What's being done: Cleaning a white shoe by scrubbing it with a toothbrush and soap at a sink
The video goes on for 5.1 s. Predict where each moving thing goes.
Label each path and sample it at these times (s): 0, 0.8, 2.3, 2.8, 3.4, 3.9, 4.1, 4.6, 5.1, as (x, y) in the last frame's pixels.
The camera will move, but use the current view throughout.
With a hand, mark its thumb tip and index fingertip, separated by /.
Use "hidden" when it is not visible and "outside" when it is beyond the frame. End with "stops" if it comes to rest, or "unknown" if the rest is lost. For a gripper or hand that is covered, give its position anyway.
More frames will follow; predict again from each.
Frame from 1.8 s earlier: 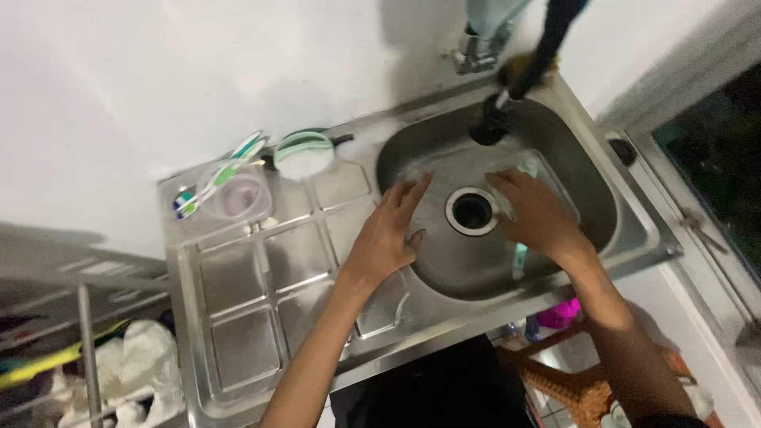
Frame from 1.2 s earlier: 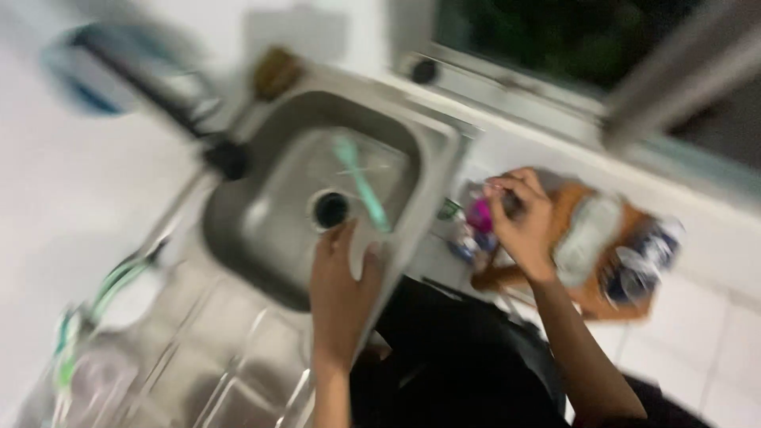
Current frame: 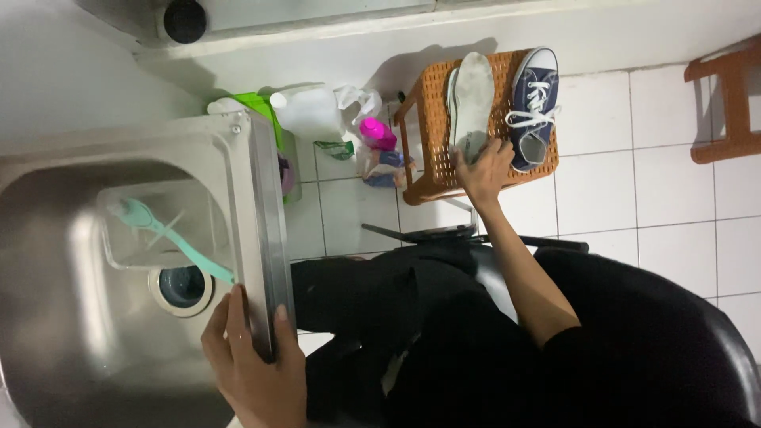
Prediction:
dirty white insole: (473, 105) (464, 106) outside outside outside outside outside outside outside
left hand: (278, 310)/(235, 288) (273, 314)/(226, 292) outside outside outside outside outside outside outside
right hand: (452, 146)/(495, 140) (470, 139)/(467, 149) outside outside outside outside outside outside outside

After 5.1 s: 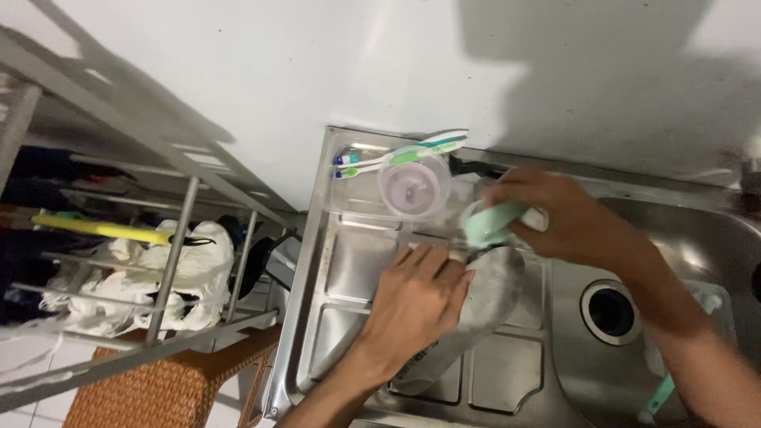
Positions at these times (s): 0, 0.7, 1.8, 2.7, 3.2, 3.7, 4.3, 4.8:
dirty white insole: (470, 321) (463, 326) (463, 328) (465, 332) (469, 332) (472, 315) (605, 340) (654, 330)
mint green oval scrub brush: (493, 222) (471, 254) (470, 248) (435, 182) (388, 189) (388, 181) stops
clear plastic cup of pink soap: (414, 185) (411, 189) (525, 198) stops
left hand: (468, 272)/(458, 273) (449, 272)/(445, 257) (453, 267)/(449, 256) (474, 322)/(444, 280) (475, 320)/(445, 274) (474, 312)/(453, 287) (616, 318)/(624, 292) (665, 305)/(658, 296)
right hand: (507, 227)/(482, 206) (398, 223)/(404, 142) (510, 224)/(517, 155) (456, 194)/(439, 163) (412, 224)/(400, 194) (569, 297)/(565, 300) outside outside

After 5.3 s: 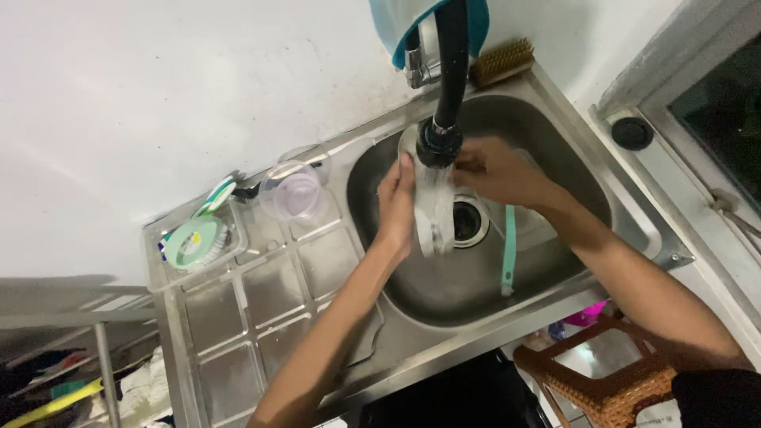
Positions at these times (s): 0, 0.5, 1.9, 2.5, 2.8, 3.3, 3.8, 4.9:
dirty white insole: (433, 196) (433, 177) (443, 218) (432, 202) (402, 194) (402, 192) (408, 197) (357, 272)
left hand: (406, 160)/(414, 156) (385, 135)/(408, 133) (430, 186)/(420, 202) (415, 162)/(421, 150) (358, 161)/(369, 157) (361, 157)/(364, 149) (362, 156)/(374, 151) (339, 261)/(338, 218)
right hand: (437, 174)/(427, 155) (456, 172)/(448, 164) (454, 139)/(458, 147) (459, 111)/(447, 119) (409, 220)/(448, 231) (424, 210)/(447, 222) (423, 251)/(449, 238) (424, 190)/(434, 203)

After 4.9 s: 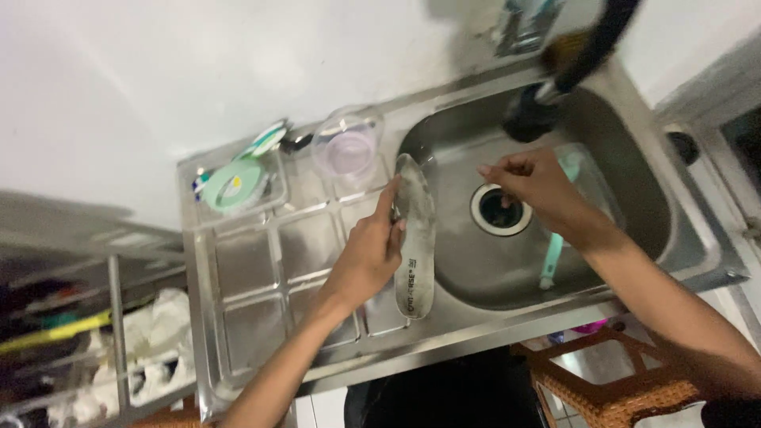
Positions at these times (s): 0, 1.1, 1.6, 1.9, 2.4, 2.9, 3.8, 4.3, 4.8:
dirty white insole: (414, 240) (340, 272) (335, 260) (330, 257) (333, 248) (337, 246) (331, 248) (330, 251) (325, 247)
white and teal toothbrush: (250, 147) (250, 147) (250, 147) (202, 157) (57, 139) (57, 139) (57, 139) (57, 139) (115, 144)
white and lime green toothbrush: (253, 152) (253, 152) (253, 152) (253, 152) (253, 167) (245, 161) (237, 163) (240, 165) (244, 158)
left hand: (398, 226)/(400, 182) (354, 265)/(338, 206) (330, 243)/(335, 209) (335, 244)/(322, 199) (343, 247)/(325, 193) (348, 253)/(325, 190) (343, 249)/(321, 190) (341, 245)/(321, 193) (320, 234)/(319, 191)
right hand: (485, 169)/(493, 184) (317, 186)/(309, 176) (220, 182)/(195, 156) (243, 142)/(236, 138) (265, 172)/(242, 155) (262, 153)/(246, 152) (248, 182)/(237, 170) (259, 158)/(239, 156) (312, 168)/(270, 159)

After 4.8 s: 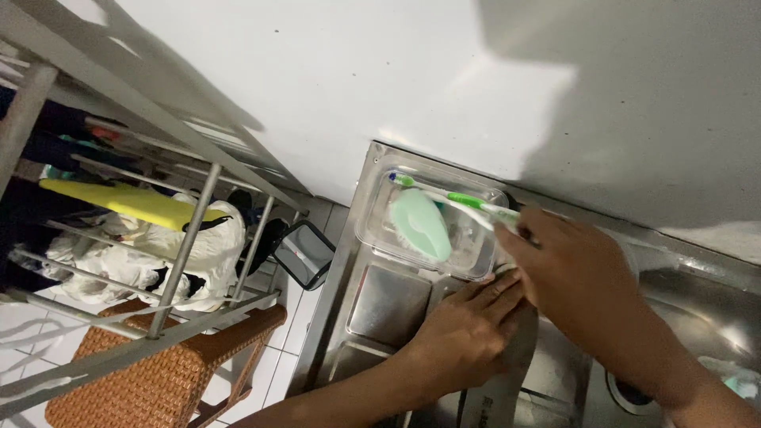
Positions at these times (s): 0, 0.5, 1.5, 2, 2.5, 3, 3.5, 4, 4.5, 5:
dirty white insole: (505, 369) (504, 371) outside outside outside outside outside outside outside outside
white and teal toothbrush: (476, 216) (547, 263) outside outside outside outside outside outside outside outside
left hand: (503, 345)/(530, 299) (516, 369)/(535, 297) outside/(577, 369) outside/(587, 375) outside/(587, 383) outside/(594, 378) outside/(582, 373) outside/(594, 376) outside/(612, 382) outside/(606, 385)
right hand: (535, 267)/(498, 227) (603, 256)/(553, 238) (611, 400)/(622, 417) (596, 400)/(645, 404) (571, 419)/(597, 413) (596, 398)/(644, 409) (596, 408)/(627, 401) (589, 425)/(614, 417) outside outside

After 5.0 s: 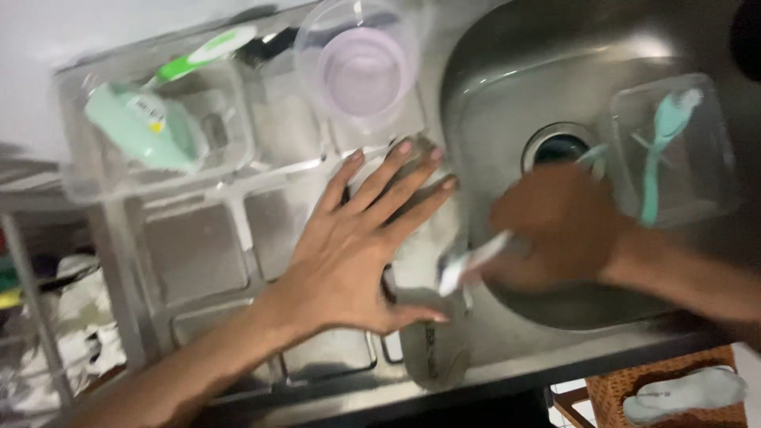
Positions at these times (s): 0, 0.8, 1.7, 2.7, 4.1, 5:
dirty white insole: (428, 267) (424, 256) (421, 258) (407, 290) (411, 269) (411, 267)
white and teal toothbrush: (505, 241) (503, 208) (494, 228) (496, 215) (518, 168) (506, 170)
left hand: (443, 327)/(453, 183) (443, 322)/(451, 181) (443, 334)/(450, 186) (419, 359)/(449, 189) (421, 321)/(449, 188) (423, 323)/(442, 180)
right hand: (467, 286)/(516, 244) (453, 236)/(499, 214) (459, 265)/(503, 218) (455, 254)/(508, 210) (480, 190)/(528, 170) (466, 198)/(512, 175)

